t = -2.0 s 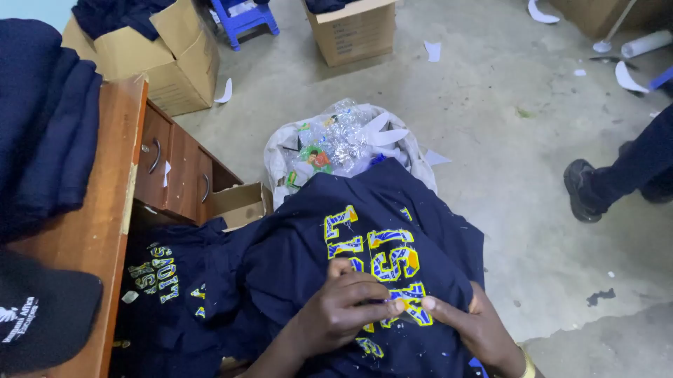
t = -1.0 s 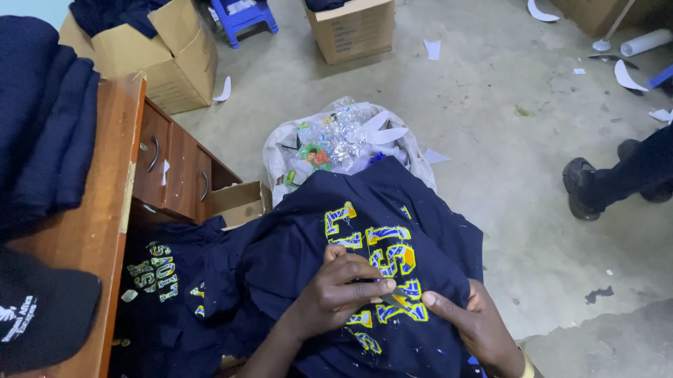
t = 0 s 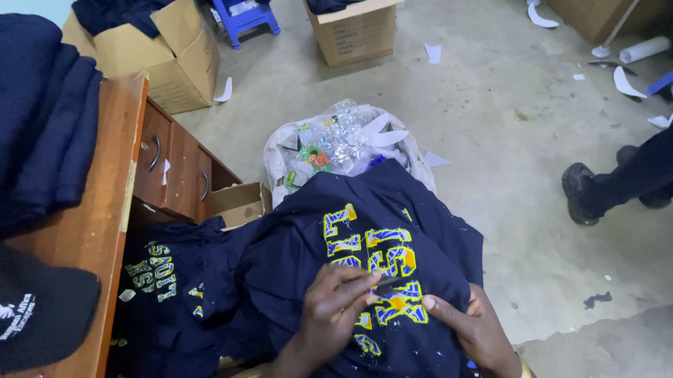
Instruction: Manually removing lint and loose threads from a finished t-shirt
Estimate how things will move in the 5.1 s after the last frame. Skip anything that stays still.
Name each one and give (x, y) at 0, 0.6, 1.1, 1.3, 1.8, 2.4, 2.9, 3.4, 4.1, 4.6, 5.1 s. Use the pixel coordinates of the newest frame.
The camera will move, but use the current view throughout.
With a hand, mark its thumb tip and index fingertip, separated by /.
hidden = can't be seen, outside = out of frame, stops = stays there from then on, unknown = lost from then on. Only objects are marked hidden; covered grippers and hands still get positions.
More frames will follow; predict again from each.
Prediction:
small purple-handled thread snips: (379, 280) (387, 297) (391, 286) (393, 284) (392, 284) (391, 306) (394, 296) (393, 293) (398, 309) (387, 282) (358, 281)
left hand: (374, 293)/(379, 274) (385, 296)/(391, 288) (388, 289)/(394, 279) (386, 287)/(397, 278) (386, 285)/(397, 280) (386, 309)/(391, 294) (390, 300)/(389, 284) (386, 299)/(390, 287) (404, 312)/(394, 295) (385, 288)/(389, 272) (357, 285)/(358, 269)
right hand: (423, 297)/(410, 278) (424, 298)/(409, 282) (429, 292)/(416, 272) (432, 291)/(419, 274) (430, 294)/(415, 278) (439, 288)/(424, 273) (434, 291)/(420, 275) (436, 290)/(427, 271) (437, 290)/(425, 273) (431, 244)/(396, 250) (430, 281)/(415, 268)

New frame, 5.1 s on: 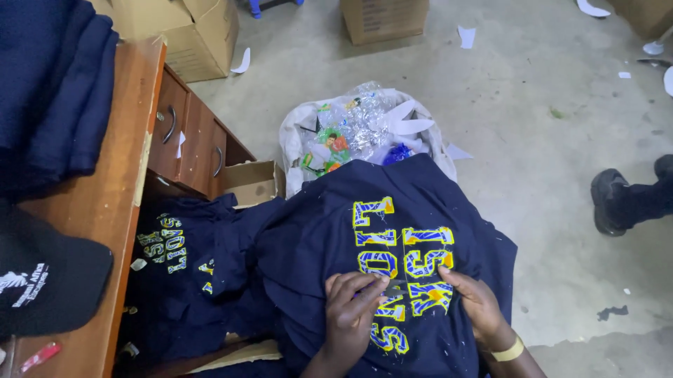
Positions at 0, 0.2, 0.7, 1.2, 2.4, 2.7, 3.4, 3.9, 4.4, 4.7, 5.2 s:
navy t-shirt with yellow and blue ISK LIONS lettering: (391, 259) (391, 259) (393, 264) (393, 263) (391, 270) (392, 270) (390, 274) (387, 273) (383, 279) stops
small purple-handled thread snips: (386, 290) (389, 287) (396, 301) (386, 298) (397, 297) (398, 299) (403, 289) (388, 301) (385, 311) stops
left hand: (383, 292)/(388, 278) (386, 291)/(387, 277) (391, 297)/(396, 293) (380, 299)/(383, 288) (387, 295)/(399, 289) (391, 296)/(400, 291) (385, 284)/(410, 291) (386, 307)/(381, 290) (388, 315)/(381, 301) (382, 319)/(379, 304) (383, 320)/(380, 304)
right hand: (456, 292)/(440, 275) (450, 295)/(442, 277) (461, 304)/(446, 285) (453, 300)/(447, 284) (437, 300)/(433, 266) (439, 302)/(437, 271) (439, 311)/(439, 272) (446, 311)/(440, 277) (445, 317)/(437, 288) (449, 318)/(443, 293) (449, 321)/(441, 293)

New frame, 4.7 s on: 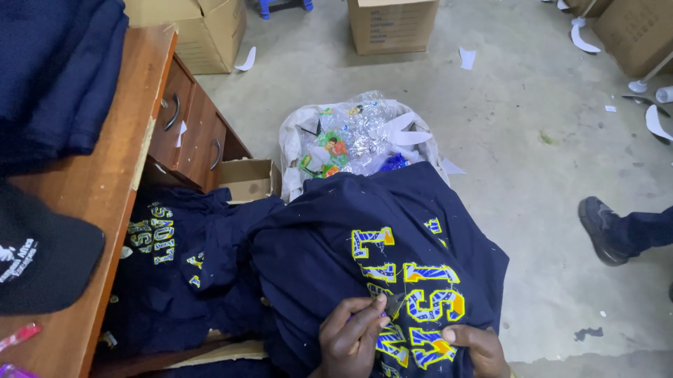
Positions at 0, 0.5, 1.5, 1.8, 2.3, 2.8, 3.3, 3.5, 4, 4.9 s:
small purple-handled thread snips: (387, 309) (387, 309) (386, 300) (390, 300) (393, 301) (386, 306) (385, 300) (389, 300) (400, 285) (415, 285)
left hand: (383, 314)/(382, 298) (384, 315)/(383, 299) (385, 306)/(383, 290) (386, 304)/(388, 292) (386, 301)/(390, 294) (387, 314)/(381, 292) (386, 311)/(380, 290) (388, 306)/(386, 290) (394, 288)/(401, 275) (405, 287)/(418, 274)
right hand: (445, 319)/(439, 296) (445, 322)/(437, 296) (440, 328)/(415, 309) (440, 333)/(438, 303) unknown

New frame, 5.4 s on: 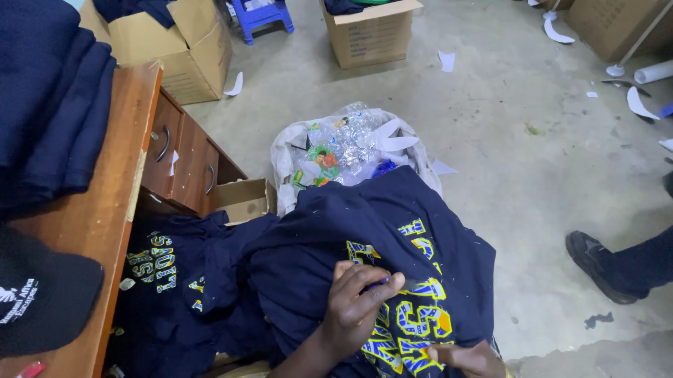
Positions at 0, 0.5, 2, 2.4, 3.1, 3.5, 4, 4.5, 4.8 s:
small purple-handled thread snips: (399, 283) (403, 285) (400, 285) (402, 282) (418, 299) stops
left hand: (386, 284)/(401, 277) (397, 290)/(404, 275) (389, 286)/(405, 277) (386, 284)/(405, 278) (411, 301)/(424, 290) (405, 300)/(417, 290) (403, 298)/(424, 290) (409, 304)/(421, 292) (398, 301)/(420, 295)
right hand: (426, 340)/(423, 311) (429, 331)/(438, 290) (435, 339)/(432, 303) (434, 334)/(427, 301) (459, 304)/(443, 283) (459, 305)/(447, 284) stops

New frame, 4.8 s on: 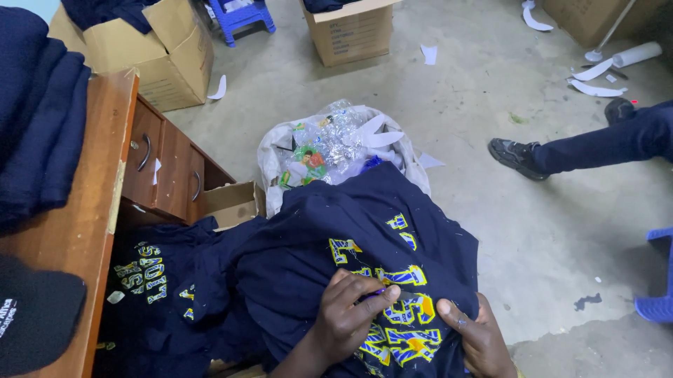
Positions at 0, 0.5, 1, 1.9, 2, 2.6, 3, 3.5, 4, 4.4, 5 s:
small purple-handled thread snips: (390, 295) (404, 291) (404, 290) (391, 291) (392, 290) (392, 288) (389, 289) (387, 290) (380, 290) (377, 285) (380, 292)
left hand: (375, 297)/(396, 290) (388, 289)/(408, 284) (384, 286)/(409, 287) (386, 295)/(392, 280) (386, 295)/(392, 280) (375, 292)/(392, 282) (369, 292)/(393, 284) (376, 295)/(387, 283) (372, 291)/(381, 281) (364, 285)/(378, 282) (362, 293)/(379, 285)
right hand: (440, 295)/(429, 276) (439, 299)/(428, 280) (439, 299)/(427, 280) (428, 321)/(416, 300) (430, 320)/(422, 300) (430, 321)/(417, 300) (431, 318)/(427, 294) (433, 322)/(439, 297) (435, 318)/(437, 295) (431, 315)/(429, 290) (431, 318)/(424, 288)

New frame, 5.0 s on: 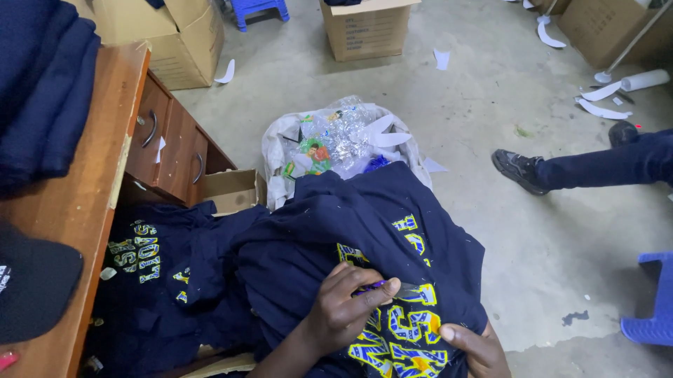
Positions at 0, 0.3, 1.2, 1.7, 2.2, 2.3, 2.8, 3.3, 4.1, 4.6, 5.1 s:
navy t-shirt with yellow and blue ISK LIONS lettering: (366, 279) (365, 279) (368, 275) (367, 277) (368, 279) (368, 279) (367, 276) (370, 277) (372, 266) (373, 273) (373, 272)
small purple-handled thread snips: (394, 290) (394, 289) (382, 281) (392, 280) (393, 283) (393, 282) (396, 278) (364, 262) (364, 293) (394, 313) (399, 303)
left hand: (375, 289)/(395, 282) (368, 290)/(393, 284) (380, 289)/(383, 264) (389, 287)/(395, 269) (384, 283)/(398, 275) (387, 285)/(394, 271) (395, 283)/(400, 261) (367, 274)/(369, 252) (375, 303)/(376, 277) (397, 320)/(396, 300) (401, 310)/(400, 292)
right hand: (441, 320)/(432, 289) (439, 320)/(430, 290) (460, 313)/(431, 285) (459, 316)/(424, 290) (459, 319)/(430, 294) (459, 319)/(428, 295) (424, 312)/(412, 279) (439, 325)/(401, 291) (433, 294)/(423, 275) (433, 286)/(416, 263) (434, 293)/(422, 267)

